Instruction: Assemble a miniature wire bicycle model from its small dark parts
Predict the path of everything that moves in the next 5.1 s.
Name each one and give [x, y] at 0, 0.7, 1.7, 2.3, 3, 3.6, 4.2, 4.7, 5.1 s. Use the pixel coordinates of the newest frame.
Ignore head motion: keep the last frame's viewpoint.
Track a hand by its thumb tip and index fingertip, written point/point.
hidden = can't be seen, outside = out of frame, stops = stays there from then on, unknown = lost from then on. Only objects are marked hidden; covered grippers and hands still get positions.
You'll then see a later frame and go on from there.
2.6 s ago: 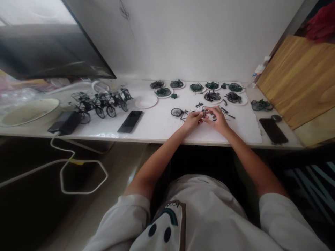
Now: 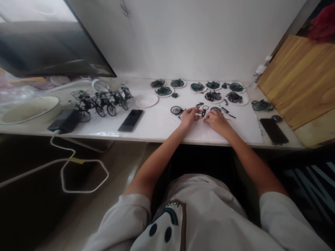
tiny dark bicycle crank piece: [198, 110] [179, 100] stops
left hand: [199, 107]/[200, 109] [180, 98]/[180, 98] stops
right hand: [207, 121]/[204, 125] [206, 120]/[203, 122] [214, 116]/[211, 110] [213, 117]/[208, 112] [213, 117]/[214, 112] [219, 108]/[215, 105] [218, 102]/[218, 103] stops

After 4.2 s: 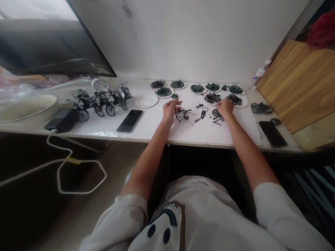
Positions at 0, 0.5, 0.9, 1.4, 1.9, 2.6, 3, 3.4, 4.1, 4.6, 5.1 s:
tiny dark bicycle crank piece: [177, 101] [178, 100] [178, 101] [189, 102] [205, 114] stops
tiny dark bicycle pedal: [217, 105] [216, 105] [215, 104] [211, 102] [209, 110] [206, 113] stops
left hand: [178, 99]/[178, 100] [178, 99]/[179, 100] [179, 99]/[180, 100] [190, 100]/[191, 102] [207, 113]/[208, 115] [207, 113]/[206, 115] [206, 113]/[205, 116] [207, 113]/[206, 115] stops
right hand: [217, 103]/[218, 105] [216, 105]/[217, 106] [215, 104]/[215, 105] [211, 102]/[212, 105] [209, 111]/[209, 112] [206, 114]/[205, 115] stops

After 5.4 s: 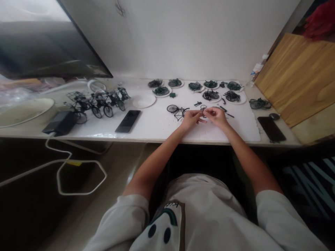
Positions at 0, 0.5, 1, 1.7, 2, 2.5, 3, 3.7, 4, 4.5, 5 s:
small thin screwdriver: [230, 116] [230, 116] [230, 116] [230, 116] [230, 116] [230, 116] [230, 115] [229, 112] [217, 104] [211, 109] [210, 111]
left hand: [204, 112]/[206, 113] [205, 112]/[207, 113] [205, 113]/[207, 115] [204, 112]/[206, 113] [204, 112]/[205, 112] [204, 112]/[205, 112] [202, 110]/[204, 110] [202, 109]/[202, 109] stops
right hand: [203, 113]/[204, 113] [204, 113]/[205, 113] [204, 113]/[204, 113] [204, 112]/[205, 112] [204, 112]/[205, 112] [204, 112]/[205, 113] [228, 112]/[228, 112] [229, 111]/[229, 111] [214, 105]/[210, 103] [210, 109]/[205, 108] [208, 111]/[204, 110]

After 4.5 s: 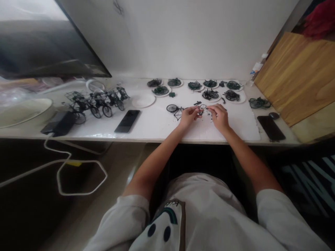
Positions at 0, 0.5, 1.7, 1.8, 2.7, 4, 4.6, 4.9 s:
left hand: [200, 108]/[200, 108] [201, 109]/[200, 109] [202, 111]/[199, 111] [202, 111]/[200, 112] [202, 111]/[198, 112] [205, 111]/[205, 112] stops
right hand: [210, 108]/[205, 108] [208, 110]/[204, 110] [205, 113]/[207, 113] [204, 113]/[207, 114] [204, 114]/[207, 115] [201, 117]/[201, 106] stops

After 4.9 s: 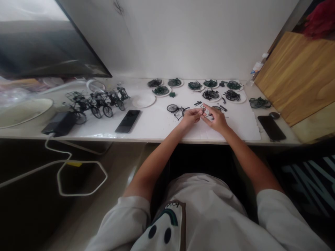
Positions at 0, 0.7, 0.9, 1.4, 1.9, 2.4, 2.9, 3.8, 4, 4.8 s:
tiny dark bicycle crank piece: [202, 112] [201, 110] [201, 110] [203, 111] [203, 112] [202, 112] [201, 113] [197, 116] stops
small thin screwdriver: hidden [209, 110] [209, 110] [209, 112] [209, 112] [209, 112] [207, 113] [203, 116] stops
left hand: [206, 111]/[204, 113] [204, 110]/[199, 111] [204, 111]/[199, 112] [204, 114]/[201, 114] [204, 116]/[200, 116] [203, 116]/[200, 115] [201, 117]/[198, 115] [197, 118]/[195, 115] [196, 120]/[195, 116] [200, 116]/[196, 116]
right hand: [202, 117]/[202, 104] [209, 111]/[207, 111] [210, 110]/[209, 110] [210, 112]/[208, 112] [210, 111]/[208, 112] [210, 112]/[209, 112] [207, 114]/[204, 114] [202, 117]/[202, 120] [201, 117]/[200, 123] [202, 116]/[203, 119]

